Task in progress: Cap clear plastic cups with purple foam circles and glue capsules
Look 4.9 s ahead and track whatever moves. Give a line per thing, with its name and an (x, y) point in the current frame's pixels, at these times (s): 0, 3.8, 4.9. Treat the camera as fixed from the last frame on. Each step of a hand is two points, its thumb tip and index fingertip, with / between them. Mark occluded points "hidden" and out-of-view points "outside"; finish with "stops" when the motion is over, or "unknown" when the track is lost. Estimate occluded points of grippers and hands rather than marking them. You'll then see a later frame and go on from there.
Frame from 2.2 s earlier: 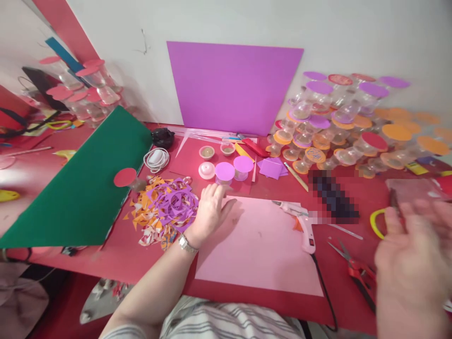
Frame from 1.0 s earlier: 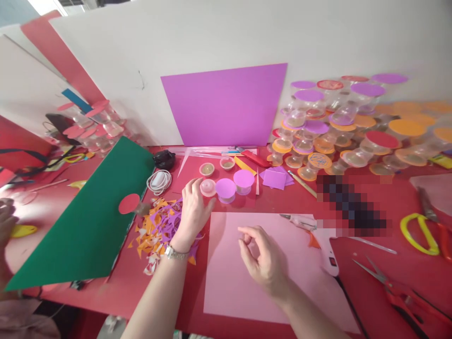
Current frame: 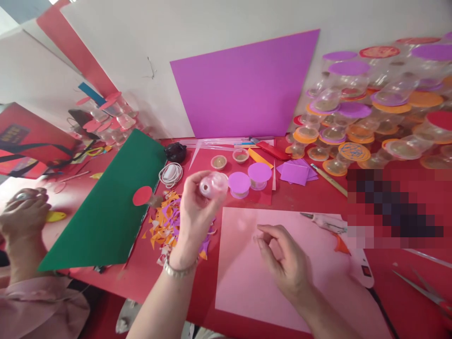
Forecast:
clear plastic cup: (214, 186) (263, 223) (267, 230)
left hand: (225, 192)/(211, 175) (266, 230)/(261, 211) (274, 242)/(269, 221)
right hand: (263, 238)/(258, 232) (254, 280)/(258, 267) (281, 246)/(281, 218)

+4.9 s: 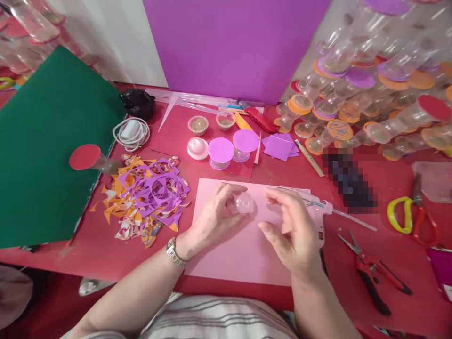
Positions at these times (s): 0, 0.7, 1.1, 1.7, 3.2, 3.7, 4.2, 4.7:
clear plastic cup: (242, 203) (241, 201) (242, 205) (244, 207) (230, 187) stops
pink hot glue gun: (316, 209) (313, 210) (314, 206) (342, 202) (301, 211) (299, 216) stops
left hand: (248, 214)/(245, 194) (246, 211)/(243, 192) (247, 213)/(246, 195) (247, 217)/(247, 199) (241, 202)/(233, 180) (236, 196)/(228, 177) (238, 200)/(229, 179) (239, 200)/(230, 178)
right hand: (258, 220)/(262, 192) (312, 229)/(323, 230) (314, 227)/(317, 226) (340, 226)/(341, 227) (282, 232)/(281, 223) (279, 233)/(275, 230) stops

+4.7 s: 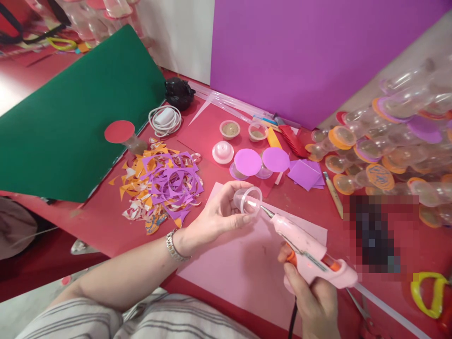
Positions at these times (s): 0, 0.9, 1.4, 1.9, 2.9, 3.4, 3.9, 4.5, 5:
left hand: (257, 219)/(252, 193) (260, 221)/(253, 193) (259, 222)/(256, 193) (259, 220)/(256, 192) (263, 234)/(260, 197) (257, 221)/(254, 190) (258, 222)/(254, 193) (258, 222)/(256, 195) (259, 215)/(254, 193)

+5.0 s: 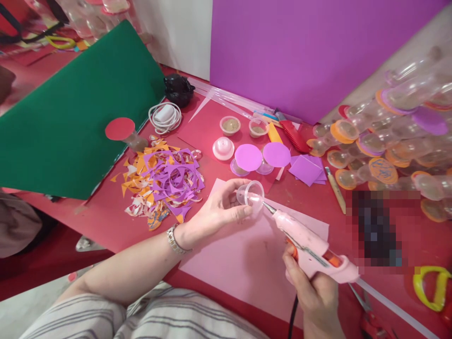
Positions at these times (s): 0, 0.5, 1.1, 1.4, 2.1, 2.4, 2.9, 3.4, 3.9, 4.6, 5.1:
left hand: (259, 209)/(255, 188) (260, 210)/(258, 189) (258, 205)/(253, 185) (256, 203)/(251, 185) (263, 210)/(260, 189) (259, 206)/(255, 186) (254, 201)/(250, 182) (256, 205)/(256, 187) (258, 212)/(259, 186) (254, 203)/(253, 182) (255, 210)/(251, 185)
right hand: (280, 256)/(278, 252) (285, 255)/(281, 252) (280, 257)/(277, 253) (279, 258)/(276, 255) (282, 254)/(279, 251) (282, 255)/(278, 255) (278, 260)/(276, 255) (282, 255)/(279, 252) (289, 254)/(284, 250) (289, 262)/(284, 251) (291, 262)/(282, 251)

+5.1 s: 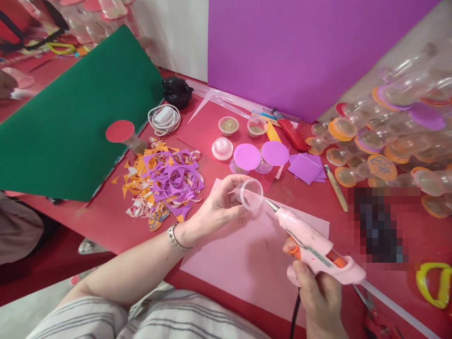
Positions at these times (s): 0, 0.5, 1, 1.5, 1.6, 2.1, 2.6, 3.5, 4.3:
pink hot glue gun: (315, 246) (307, 245) (305, 245) (305, 246) (306, 246) (308, 246) (305, 247) (301, 243) (305, 244)
left hand: (254, 208)/(250, 184) (257, 210)/(248, 189) (258, 211)/(251, 189) (254, 211)/(253, 191) (254, 212)/(254, 192) (256, 213)/(256, 193) (253, 210)/(252, 189) stops
right hand: (291, 260)/(283, 250) (287, 258)/(281, 251) (281, 256)/(278, 252) (282, 256)/(277, 255) (283, 256)/(277, 258) (282, 256)/(277, 260) (281, 257)/(278, 260) (280, 255)/(277, 254) (286, 258)/(281, 249)

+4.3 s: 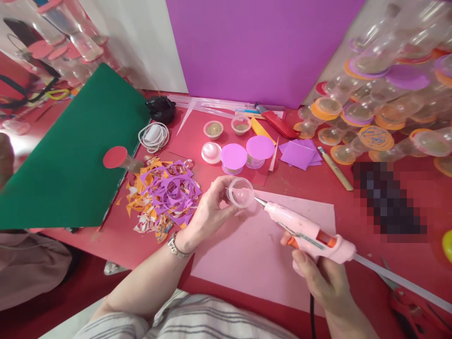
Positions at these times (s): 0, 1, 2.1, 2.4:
clear plastic cup: (239, 193) (244, 198) (242, 195) (245, 200)
left hand: (249, 202)/(242, 186) (253, 210)/(246, 190) (251, 208)/(244, 187) (251, 212)/(247, 190)

